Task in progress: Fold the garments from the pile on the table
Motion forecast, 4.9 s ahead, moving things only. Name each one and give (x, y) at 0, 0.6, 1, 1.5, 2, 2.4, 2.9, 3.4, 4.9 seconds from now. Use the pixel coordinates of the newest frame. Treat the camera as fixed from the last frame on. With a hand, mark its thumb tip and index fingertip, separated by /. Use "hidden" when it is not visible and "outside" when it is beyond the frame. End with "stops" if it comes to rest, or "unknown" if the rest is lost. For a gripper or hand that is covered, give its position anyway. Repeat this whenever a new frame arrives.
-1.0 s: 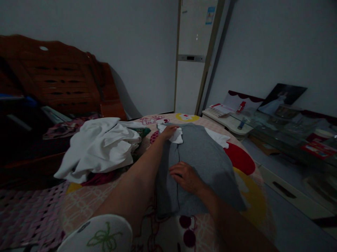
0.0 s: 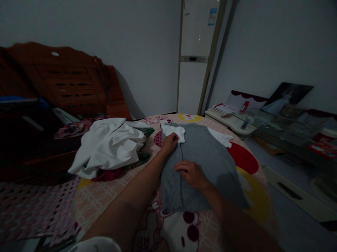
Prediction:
gray top with white sleeves: (199, 159) (199, 158) (199, 158) (199, 157) (199, 158) (198, 159) (197, 160) (199, 160) (191, 160)
left hand: (176, 141)/(179, 139) (180, 143)/(181, 142) (183, 144)/(184, 145) (177, 142)/(177, 138) (179, 142)/(179, 137) (181, 141)/(181, 135) (187, 147)/(186, 140) (188, 148)/(186, 141) (191, 150)/(195, 140)
right hand: (182, 171)/(172, 173) (179, 173)/(173, 175) (179, 175)/(173, 177) (180, 175)/(174, 179) (176, 188)/(170, 189) (174, 184)/(173, 184) (229, 147)/(227, 147) (222, 144)/(225, 145) (206, 130)/(207, 130)

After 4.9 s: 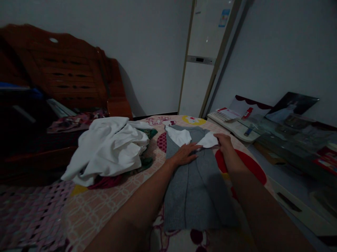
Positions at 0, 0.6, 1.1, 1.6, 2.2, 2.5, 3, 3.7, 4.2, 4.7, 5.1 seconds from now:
gray top with white sleeves: (196, 167) (194, 166) (195, 166) (194, 167) (191, 166) (191, 166) (193, 167) (192, 168) (190, 168) stops
left hand: (197, 157)/(202, 147) (190, 146)/(192, 147) (190, 148)/(191, 143) (187, 148)/(188, 142) (180, 146)/(181, 145) (189, 151)/(185, 147) (185, 149)/(187, 148) (186, 145)/(187, 148) (176, 131)/(179, 130) (184, 133)/(186, 132) (189, 133)/(191, 132)
right hand: (212, 136)/(213, 136) (194, 126)/(195, 126) (205, 136)/(206, 138) (208, 138)/(209, 137) (191, 152)/(190, 148) (196, 144)/(195, 146) (217, 146)/(217, 142) (190, 151)/(184, 139) (189, 150)/(184, 150) (188, 150)/(183, 149) (191, 150)/(187, 150)

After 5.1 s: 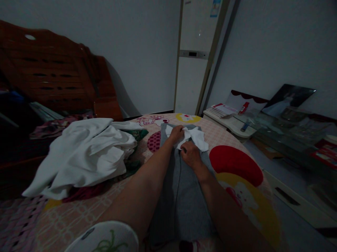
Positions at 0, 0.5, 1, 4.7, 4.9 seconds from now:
left hand: (182, 131)/(184, 130) (163, 128)/(165, 124) (164, 131)/(162, 124) (178, 145)/(174, 130) (173, 139)/(173, 129)
right hand: (184, 150)/(179, 151) (184, 151)/(180, 152) (184, 152)/(181, 153) (184, 148)/(182, 141) (182, 152)/(180, 145)

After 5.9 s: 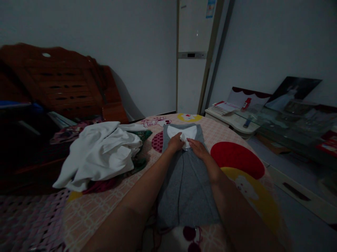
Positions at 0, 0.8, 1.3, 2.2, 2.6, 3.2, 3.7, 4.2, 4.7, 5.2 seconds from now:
left hand: (182, 142)/(181, 133) (181, 153)/(186, 148) (172, 160)/(176, 157) (182, 186)/(180, 185) (184, 179)/(189, 171) (162, 174)/(171, 160) (166, 193)/(182, 176) (171, 191)/(185, 180) (173, 196)/(186, 190) (173, 196)/(185, 194)
right hand: (189, 143)/(185, 139) (186, 146)/(183, 144) (202, 164)/(203, 168) (197, 172)/(198, 173) (196, 172)/(197, 171) (211, 167)/(216, 171) (216, 178)/(209, 170) (216, 179)/(206, 170) (208, 191)/(201, 183) (215, 186)/(211, 188)

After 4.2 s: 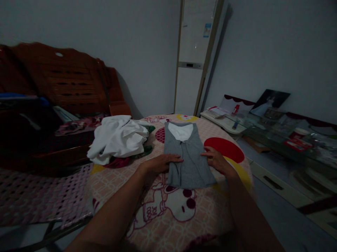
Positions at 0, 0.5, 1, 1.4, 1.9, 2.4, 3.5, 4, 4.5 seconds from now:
gray top with white sleeves: (186, 151) (185, 151) (186, 151) (186, 151) (183, 140) (182, 139) (183, 139) (183, 142) (182, 153)
left hand: (173, 170)/(184, 161) (174, 172)/(184, 168) (174, 172)/(183, 170) (176, 169)/(185, 166) (174, 139)/(175, 141) unknown
right hand: (207, 162)/(199, 155) (201, 169)/(195, 165) (206, 164)/(203, 166) (205, 167)/(200, 167) (197, 136)/(196, 138) (198, 139)/(197, 140) (199, 142)/(203, 145) (198, 147)/(198, 140) (202, 159)/(199, 150)

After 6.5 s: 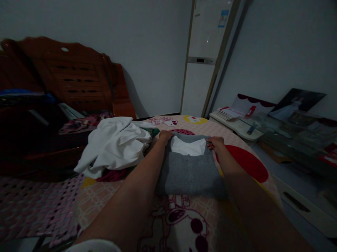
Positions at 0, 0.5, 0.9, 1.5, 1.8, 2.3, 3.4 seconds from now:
gray top with white sleeves: (190, 165) (193, 162) (191, 174) (194, 171) (196, 171) (194, 173) (190, 172)
left hand: (173, 134)/(172, 134) (171, 144)/(173, 137) (166, 167)/(166, 168) (193, 180)/(196, 181) (194, 187)/(197, 187) (184, 168)/(185, 157) (180, 151)/(180, 155)
right hand: (205, 139)/(208, 137) (221, 156)/(222, 152) (221, 171)/(220, 166) (221, 168)/(221, 167) (222, 167)/(222, 166) (217, 166)/(217, 164) (199, 155)/(198, 156)

